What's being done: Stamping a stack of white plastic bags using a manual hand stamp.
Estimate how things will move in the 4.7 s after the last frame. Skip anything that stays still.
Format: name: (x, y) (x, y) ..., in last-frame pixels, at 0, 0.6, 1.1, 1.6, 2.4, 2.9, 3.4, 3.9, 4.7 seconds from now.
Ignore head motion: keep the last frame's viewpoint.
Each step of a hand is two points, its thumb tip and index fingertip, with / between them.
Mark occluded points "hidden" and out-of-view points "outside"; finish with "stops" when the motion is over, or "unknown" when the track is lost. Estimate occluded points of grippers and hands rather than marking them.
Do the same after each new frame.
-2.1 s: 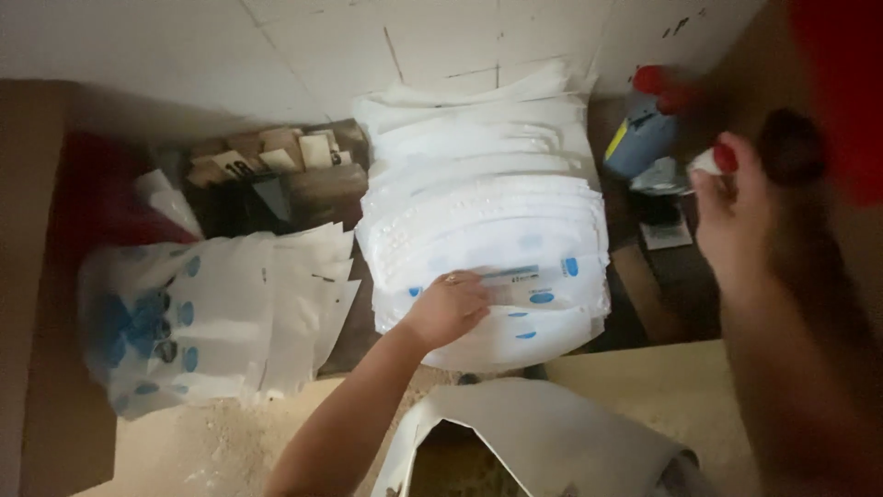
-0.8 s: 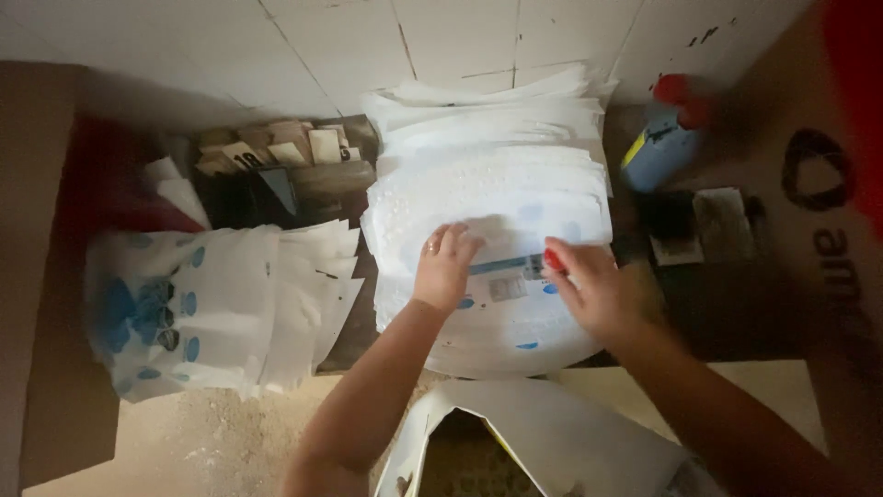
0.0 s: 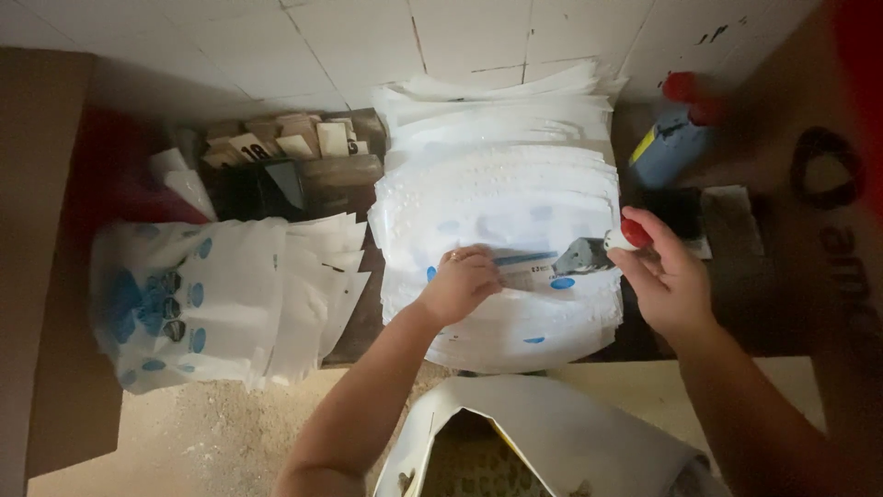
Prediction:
hand stamp with red-topped handle: (600, 248) (541, 263) (575, 235) (721, 179) (708, 189) (532, 267) (599, 249) (544, 249) (545, 287)
left hand: (496, 290)/(497, 284) (494, 241)/(493, 234) (479, 461)/(492, 434) (483, 304)/(498, 291) (480, 245)/(474, 245) (497, 332)/(503, 276) (489, 286)/(487, 282) (511, 296)/(509, 274) (481, 228)/(472, 228)
right hand: (615, 256)/(629, 215) (542, 268)/(546, 241) (597, 216)/(602, 199) (729, 189)/(753, 155) (716, 198)/(732, 163) (538, 279)/(539, 250) (610, 252)/(628, 214) (550, 252)/(553, 223) (559, 279)/(577, 263)

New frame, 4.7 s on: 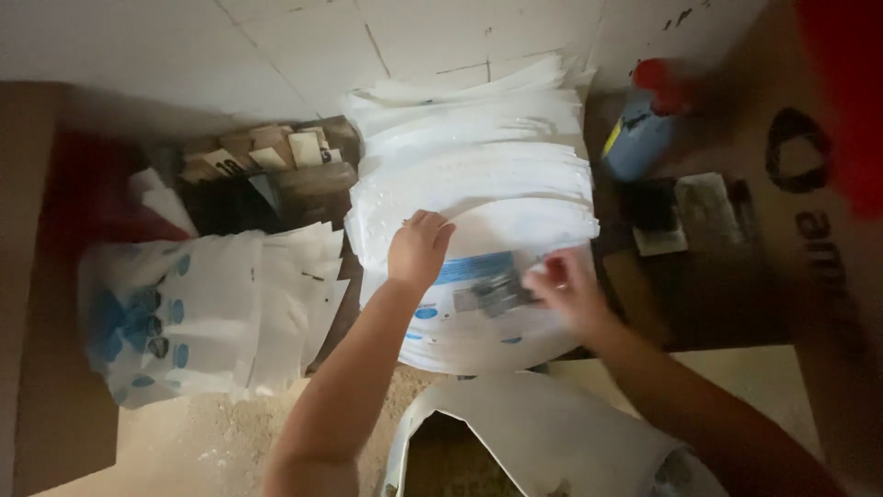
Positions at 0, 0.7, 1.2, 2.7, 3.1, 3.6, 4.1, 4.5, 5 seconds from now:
red ink bottle cap: (671, 97) (671, 97) (670, 99) (673, 93) (677, 85) (784, 26) (787, 40) (825, 19) (761, 35)
left hand: (452, 228)/(444, 229) (535, 233)/(535, 209) (670, 152)/(633, 95) (686, 136)/(667, 80) (681, 137)/(656, 86) (685, 129)/(657, 86) (681, 133)/(658, 89) (681, 133)/(660, 86) (687, 130)/(653, 82)
right hand: (530, 277)/(549, 260) (707, 126)/(748, 93) (653, 90)/(677, 85) (652, 100)/(680, 73) (681, 93)/(668, 74) (773, 32)/outside (764, 46)/(788, 19) (790, 28)/(832, 2) (737, 24)/(761, 9)

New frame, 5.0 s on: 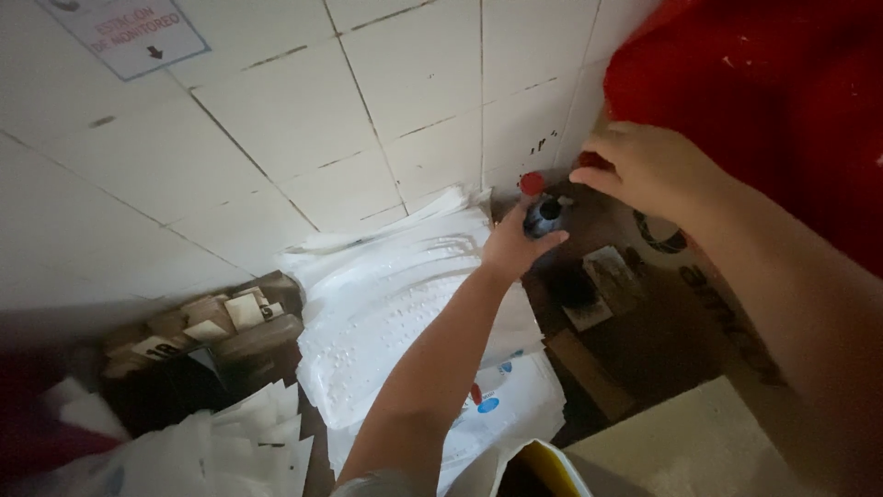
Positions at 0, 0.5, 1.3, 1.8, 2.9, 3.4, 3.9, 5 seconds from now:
red ink bottle cap: (590, 162) (622, 148) (601, 170) (662, 172) (620, 264) (627, 256) (630, 258) (552, 203)
left hand: (568, 233)/(532, 198) (569, 234)/(535, 200) (569, 232)/(535, 197) (570, 233)/(539, 204) (451, 383)/(454, 372) (453, 376)/(456, 366) (455, 377)/(458, 366) (560, 277)/(571, 222)
right hand: (570, 167)/(583, 149) (602, 156)/(614, 144) (587, 174)/(598, 158) (637, 191)/(655, 175) (607, 270)/(613, 253) (614, 264)/(622, 241) (620, 265)/(627, 243) (547, 203)/(543, 194)

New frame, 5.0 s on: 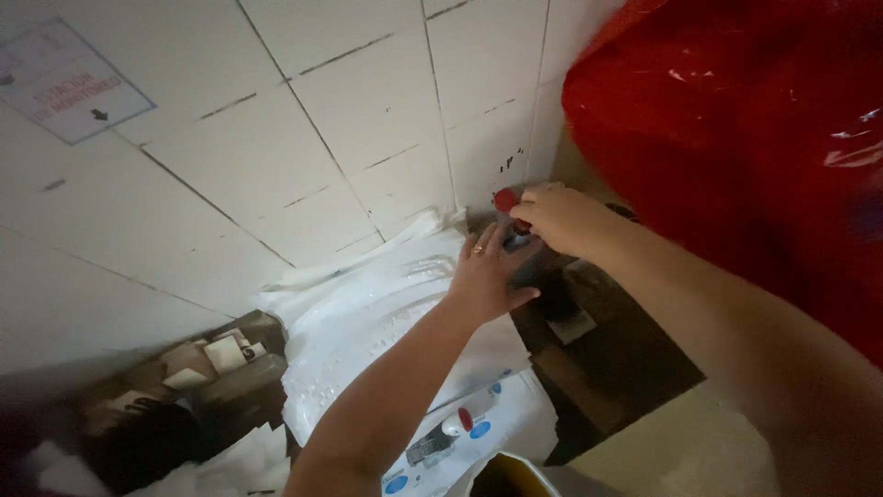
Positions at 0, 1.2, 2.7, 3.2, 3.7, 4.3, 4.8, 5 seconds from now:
hand stamp with red-topped handle: (441, 435) (441, 435) (578, 297) (554, 299) (557, 295) (539, 350) (437, 419) (428, 424)
left hand: (538, 295)/(543, 239) (521, 282)/(530, 244) (434, 429)/(414, 392) (438, 428)/(414, 391) (438, 431)/(415, 393) (438, 431)/(422, 400) (465, 452)/(419, 401) (462, 457)/(416, 403)
right hand: (516, 224)/(512, 214) (495, 231)/(523, 210) (582, 298)/(584, 266) (551, 295)/(553, 267) (551, 296)/(552, 265) (544, 346)/(544, 313) (441, 422)/(434, 385) (435, 426)/(427, 391)

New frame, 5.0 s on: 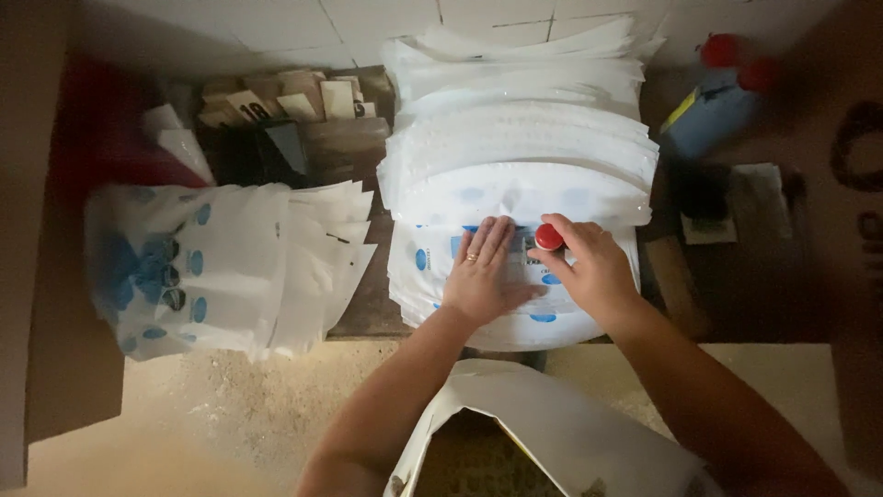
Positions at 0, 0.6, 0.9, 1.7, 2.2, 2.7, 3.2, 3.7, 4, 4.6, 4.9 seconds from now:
hand stamp with red-topped handle: (542, 243) (555, 246) (607, 236) (674, 270) (559, 271) (574, 252) (621, 278) (546, 292) (600, 269) (636, 284) (647, 294)
left hand: (537, 295)/(512, 230) (538, 294)/(514, 229) (517, 312)/(516, 250) (504, 292)/(505, 290) (501, 265)/(501, 260) (498, 275)/(513, 265) (507, 304)/(503, 293) (504, 292)/(506, 280) (498, 328)/(515, 306) (494, 344)/(524, 289) (494, 353)/(516, 293)
right hand: (536, 253)/(545, 216) (550, 257)/(565, 226) (613, 248)/(644, 215) (685, 275)/(714, 255) (555, 283)/(572, 252) (564, 267)/(590, 235) (628, 286)/(654, 261) (541, 302)/(554, 273) (595, 277)/(625, 251) (652, 288)/(673, 267) (658, 299)/(686, 277)

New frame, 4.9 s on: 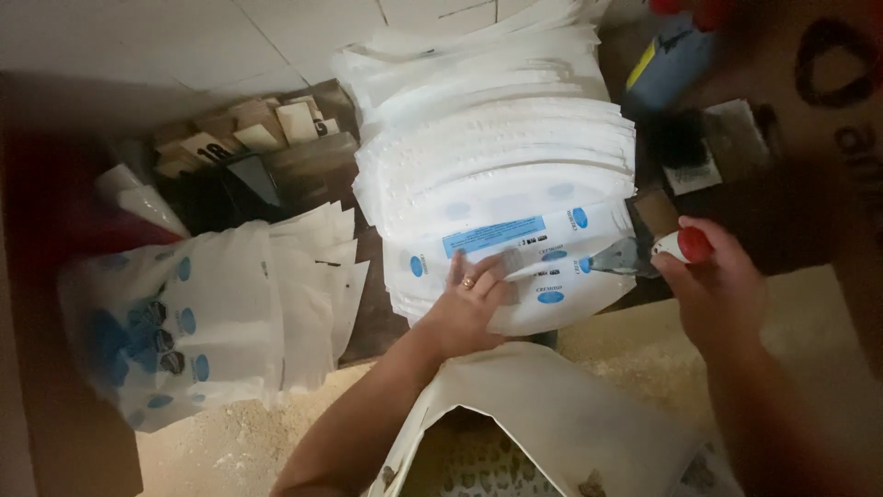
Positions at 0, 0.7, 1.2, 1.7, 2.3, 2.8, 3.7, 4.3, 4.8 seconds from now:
hand stamp with red-topped handle: (647, 254) (578, 270) (579, 223) (638, 243) (554, 240) (635, 238) (675, 252) (554, 250) (763, 132)
left hand: (507, 343)/(516, 279) (475, 276)/(473, 260) (506, 316)/(525, 286) (499, 292)/(505, 285) (511, 318)/(521, 286) (501, 290)/(503, 281) (502, 305)/(509, 288) (492, 282)/(502, 273) (516, 323)/(515, 272)
right hand: (659, 257)/(681, 230) (575, 282)/(592, 246) (574, 230)/(588, 195) (655, 245)/(670, 216) (550, 251)/(559, 221) (654, 237)/(663, 210) (693, 258)/(711, 221) (554, 261)/(561, 227) (769, 140)/(807, 101)

